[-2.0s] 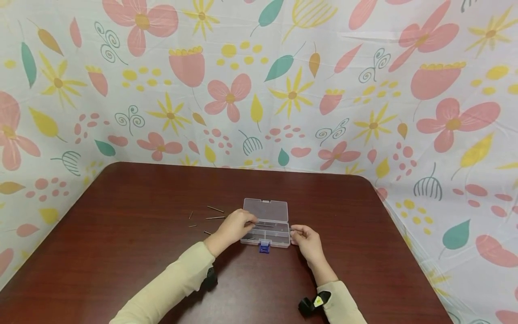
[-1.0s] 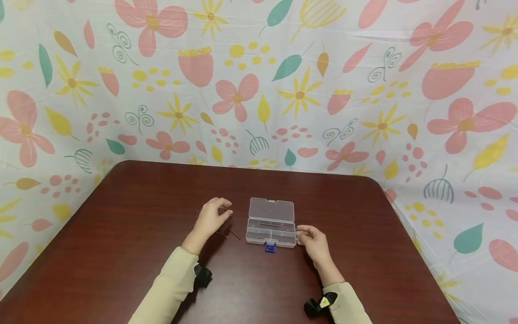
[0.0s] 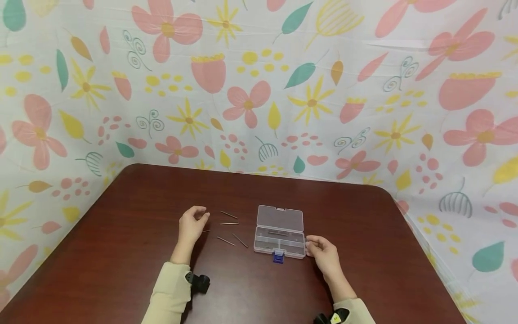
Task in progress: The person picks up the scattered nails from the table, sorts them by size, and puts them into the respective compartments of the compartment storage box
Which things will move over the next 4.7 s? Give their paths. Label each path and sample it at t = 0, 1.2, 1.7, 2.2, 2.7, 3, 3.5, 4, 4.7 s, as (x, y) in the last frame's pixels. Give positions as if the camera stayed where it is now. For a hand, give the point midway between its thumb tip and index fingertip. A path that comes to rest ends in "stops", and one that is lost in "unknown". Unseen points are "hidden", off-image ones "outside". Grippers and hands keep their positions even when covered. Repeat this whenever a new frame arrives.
short thin nail: hidden hidden (205, 216) (211, 213) (228, 213) hidden hidden hidden hidden
left hand: (216, 211) (215, 217) (213, 215) (219, 212) (236, 211) (252, 220) (267, 231) (275, 237) (275, 238)

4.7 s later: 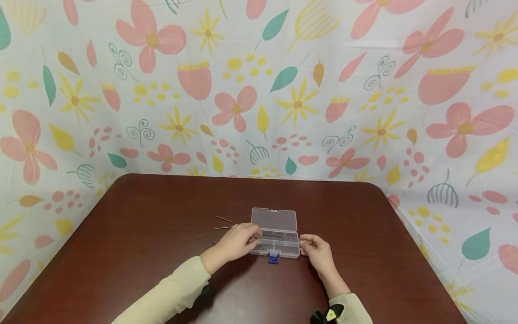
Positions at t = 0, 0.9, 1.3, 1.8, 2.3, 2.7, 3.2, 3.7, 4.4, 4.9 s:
long metal nail: (215, 242) (215, 242) (223, 244) (222, 244) (228, 241) (238, 233) (259, 231) (270, 232) hidden hidden
left hand: (268, 238) (230, 242) (227, 243) (226, 244) (232, 242) (242, 234) (263, 231) (271, 232) (268, 231) (249, 235)

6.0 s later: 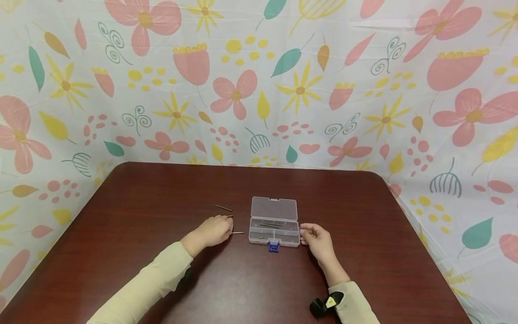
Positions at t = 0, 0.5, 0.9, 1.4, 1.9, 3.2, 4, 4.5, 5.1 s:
long metal nail: (236, 233) (237, 227) (239, 222) (254, 218) (268, 222) hidden hidden hidden hidden
left hand: (238, 231) (237, 227) (242, 222) (257, 216) (269, 221) (266, 217) (240, 212) (238, 217) (239, 216)

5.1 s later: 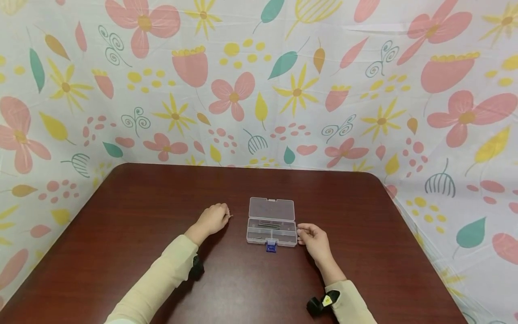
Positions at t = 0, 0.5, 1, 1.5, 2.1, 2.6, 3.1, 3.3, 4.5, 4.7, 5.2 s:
long metal nail: (230, 216) (237, 213) (255, 215) (269, 222) (272, 223) hidden hidden hidden hidden hidden hidden
long metal nail: (221, 208) (221, 208) (221, 208) (221, 208) (221, 208) (221, 208) hidden hidden (226, 211) (228, 212) (239, 213)
left hand: (236, 216) (244, 214) (259, 217) (270, 222) (275, 223) (262, 214) (243, 209) (239, 209) (231, 214) (235, 213) (246, 213)

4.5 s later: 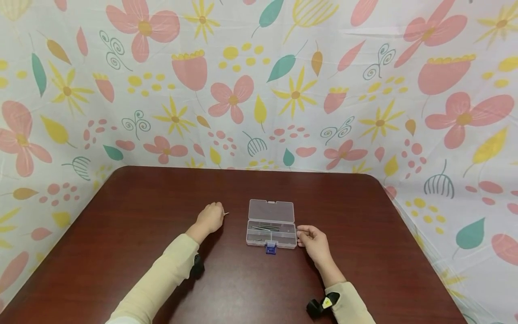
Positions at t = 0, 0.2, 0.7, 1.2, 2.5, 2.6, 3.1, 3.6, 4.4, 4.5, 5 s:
long metal nail: (225, 213) (228, 213) (238, 215) (249, 212) (273, 224) hidden hidden hidden hidden hidden hidden
left hand: (231, 215) (234, 215) (245, 214) (257, 212) (279, 221) (281, 221) (275, 220) (255, 215) (223, 223) (221, 223) (211, 228)

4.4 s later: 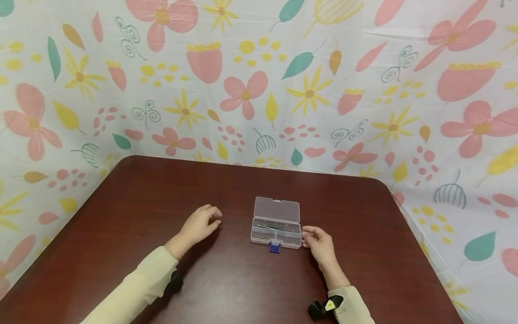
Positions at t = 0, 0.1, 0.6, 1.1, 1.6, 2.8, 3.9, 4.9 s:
short thin nail: (205, 223) (205, 223) (205, 223) (205, 223) (204, 224) (213, 225) (248, 233) (265, 232)
left hand: (229, 220) (227, 220) (217, 224) (213, 224) (212, 226) (220, 225) (255, 233) (273, 232)

